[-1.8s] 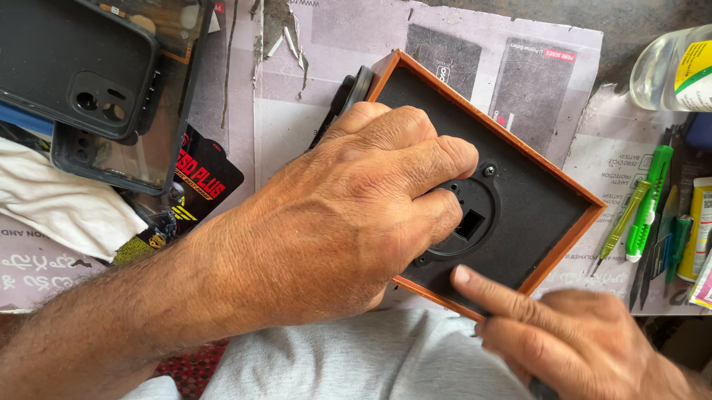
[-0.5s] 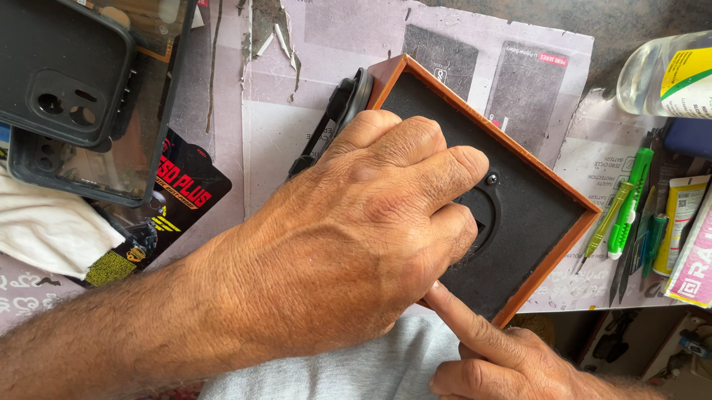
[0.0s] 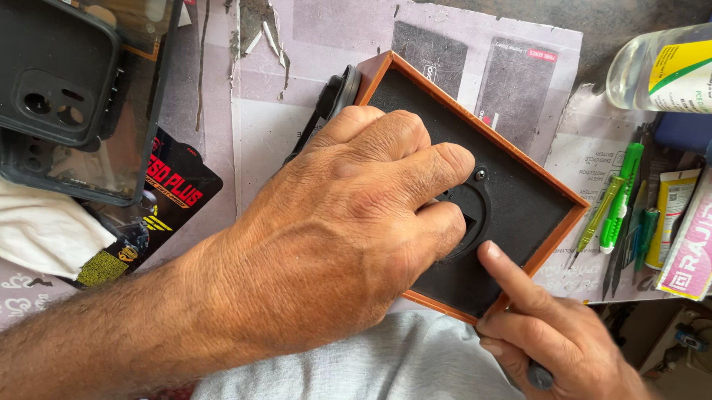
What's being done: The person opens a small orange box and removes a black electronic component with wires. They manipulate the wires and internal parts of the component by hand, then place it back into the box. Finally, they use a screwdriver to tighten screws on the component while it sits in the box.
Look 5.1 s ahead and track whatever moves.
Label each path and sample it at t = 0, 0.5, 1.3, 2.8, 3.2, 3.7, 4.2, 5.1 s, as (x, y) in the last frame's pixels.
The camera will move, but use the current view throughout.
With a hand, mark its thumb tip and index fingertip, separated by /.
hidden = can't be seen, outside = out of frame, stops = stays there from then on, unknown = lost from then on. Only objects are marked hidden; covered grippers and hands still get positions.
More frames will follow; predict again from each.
orange box with black panel: (447, 198) (447, 197) (430, 205) (436, 193) (442, 189) (446, 198) (448, 190) (448, 190)
black-handled screwdriver: (538, 373) (540, 361) (475, 312) (439, 324) (457, 295) (554, 321) (483, 333) (465, 322)
left hand: (424, 249)/(428, 235) (427, 244)/(427, 236) (427, 247)/(436, 225) (431, 235)/(439, 211) (440, 230)/(444, 209) (422, 251)/(435, 220) (428, 254)/(439, 207) (421, 230)/(433, 208)
right hand: (487, 338)/(501, 326) (481, 331)/(490, 324) (435, 282)/(438, 264) (413, 278)/(409, 250) (426, 268)/(438, 245) (570, 317)/(544, 254) (485, 344)/(508, 352) (470, 353)/(479, 344)

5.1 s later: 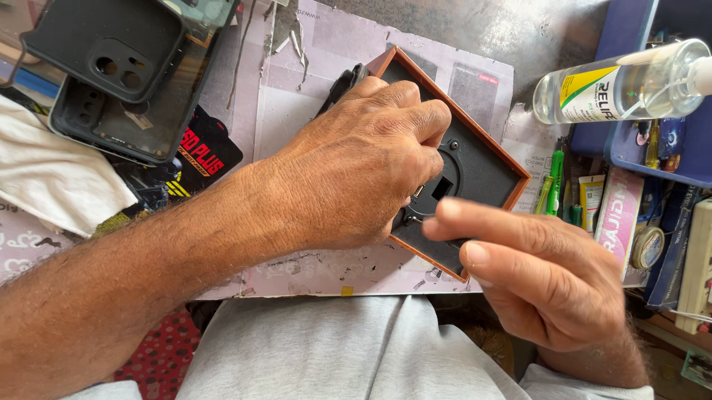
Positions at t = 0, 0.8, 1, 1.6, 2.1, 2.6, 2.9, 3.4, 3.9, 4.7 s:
left hand: (409, 200)/(417, 182) (414, 193)/(417, 181) (413, 194)/(417, 181) (393, 160)/(431, 144) (398, 178)/(427, 162) (395, 170)/(443, 136) (393, 167)/(443, 136) (395, 169)/(445, 135) (395, 172)/(436, 137) (396, 175)/(436, 144)
right hand: (458, 271)/(467, 236) (462, 259)/(470, 232) (450, 259)/(467, 227) (462, 249)/(472, 223) (450, 257)/(458, 224) (431, 258)/(451, 218) (439, 256)/(454, 220) (452, 248)/(465, 216) (435, 240)/(461, 214) (446, 239)/(465, 207)

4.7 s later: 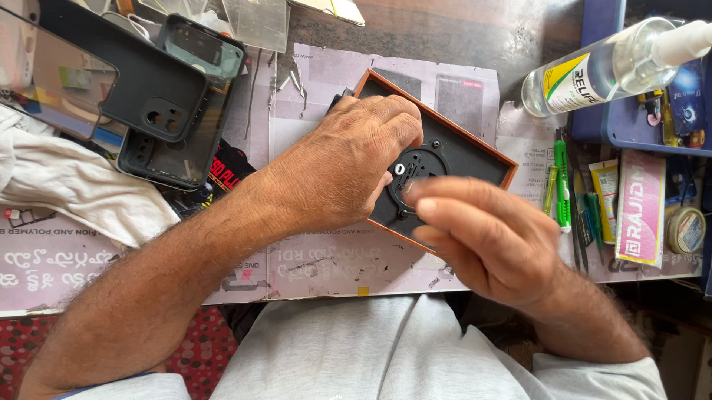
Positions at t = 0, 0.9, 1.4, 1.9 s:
orange box with black panel: (416, 163) (415, 160) (424, 157) (424, 184)
left hand: (387, 179)/(415, 146) (387, 175)/(410, 147) (387, 167)/(412, 140) (408, 143)/(409, 93)
right hand: (422, 227)/(427, 196) (426, 233)/(423, 208) (424, 227)/(431, 218) (506, 213)/(517, 181)

